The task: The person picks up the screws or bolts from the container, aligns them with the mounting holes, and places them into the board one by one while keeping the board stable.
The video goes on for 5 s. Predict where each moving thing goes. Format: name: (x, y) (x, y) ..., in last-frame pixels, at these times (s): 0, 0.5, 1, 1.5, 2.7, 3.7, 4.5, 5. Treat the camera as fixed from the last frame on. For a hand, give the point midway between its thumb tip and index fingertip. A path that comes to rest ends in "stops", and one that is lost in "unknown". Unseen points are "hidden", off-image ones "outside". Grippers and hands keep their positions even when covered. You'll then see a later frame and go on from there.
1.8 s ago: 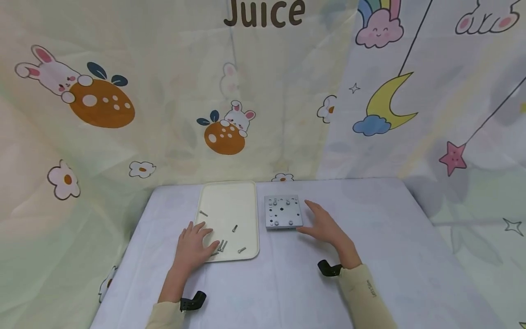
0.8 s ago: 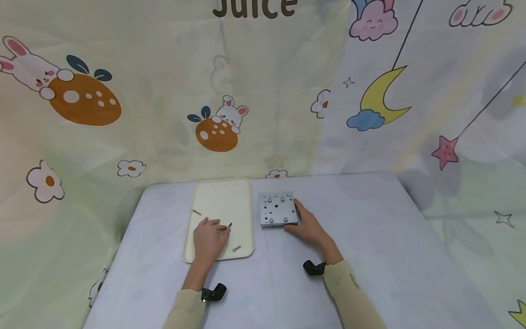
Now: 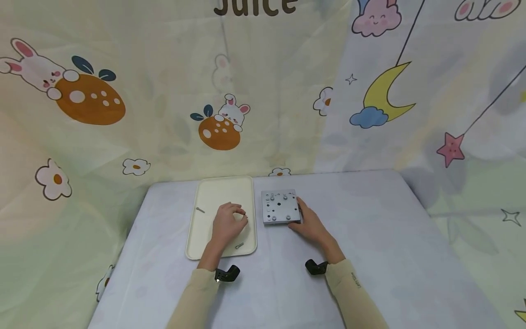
small silver screw: (245, 216) (259, 214) (268, 216) stops
small silver screw: (239, 245) (239, 245) (239, 245) (239, 245) (239, 245) (239, 244) (250, 225) (263, 209)
left hand: (246, 217) (260, 216) (270, 216) (271, 217) (240, 236) (237, 248) (252, 225) (265, 210)

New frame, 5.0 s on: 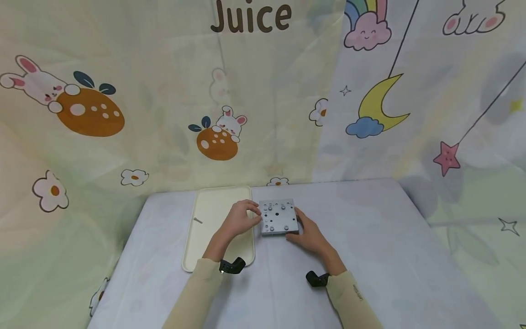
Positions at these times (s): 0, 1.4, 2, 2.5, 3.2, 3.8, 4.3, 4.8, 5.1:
small silver screw: (261, 218) (271, 220) stops
small silver screw: (207, 261) (207, 261) (207, 261) (207, 261) (207, 261) (205, 259) (206, 256) (212, 246) (226, 235)
left hand: (262, 219) (273, 220) (261, 219) (226, 234) (203, 258) (200, 263) (202, 261) (212, 248) (226, 236)

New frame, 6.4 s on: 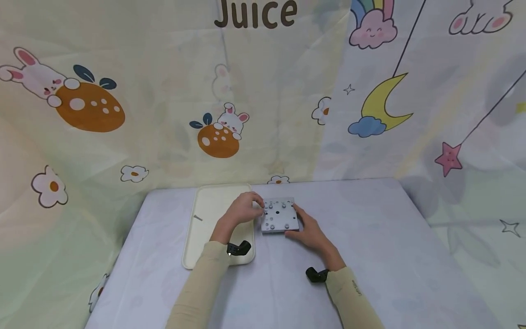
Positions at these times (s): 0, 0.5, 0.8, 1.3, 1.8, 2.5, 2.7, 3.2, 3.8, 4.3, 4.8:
small silver screw: (215, 249) (215, 249) (215, 249) (215, 249) (215, 249) (215, 249) (215, 249) (216, 247) (216, 248) (225, 229) (245, 209)
left hand: (264, 211) (268, 210) (268, 211) (266, 213) (242, 231) (212, 256) (212, 255) (214, 254) (214, 250) (224, 229) (247, 207)

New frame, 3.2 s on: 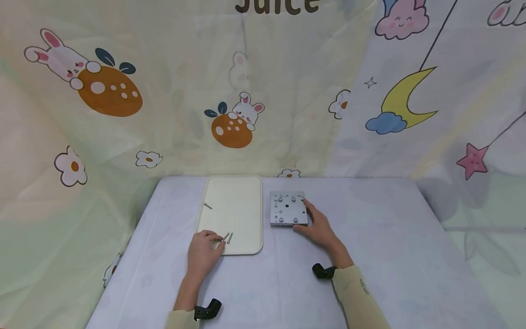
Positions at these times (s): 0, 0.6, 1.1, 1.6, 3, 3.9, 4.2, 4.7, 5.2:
small silver screw: (225, 237) (226, 237) (235, 219) (255, 202) (277, 197) stops
left hand: (223, 243) (224, 240) (235, 220) (258, 199) (279, 195) (262, 196) (226, 203) (205, 217) (219, 240)

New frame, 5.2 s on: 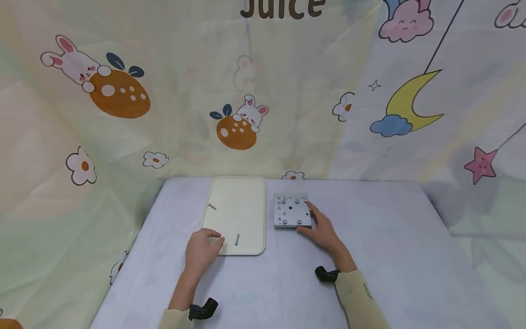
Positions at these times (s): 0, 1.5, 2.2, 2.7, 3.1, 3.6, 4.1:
small silver screw: (237, 239) (246, 224) (278, 205) (298, 210) (307, 211) stops
left hand: (222, 240) (245, 224) (278, 208) (299, 210) (309, 212) stops

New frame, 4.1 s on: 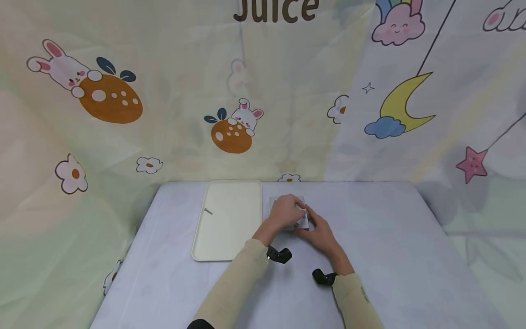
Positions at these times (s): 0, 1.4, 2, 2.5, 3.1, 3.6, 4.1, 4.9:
small silver screw: (208, 211) (208, 211) (207, 211) (207, 213) (213, 210) (231, 210) (255, 205) (282, 201)
left hand: (305, 212) (208, 207) (205, 210) (205, 213) (211, 210) (231, 209) (256, 204) (283, 199)

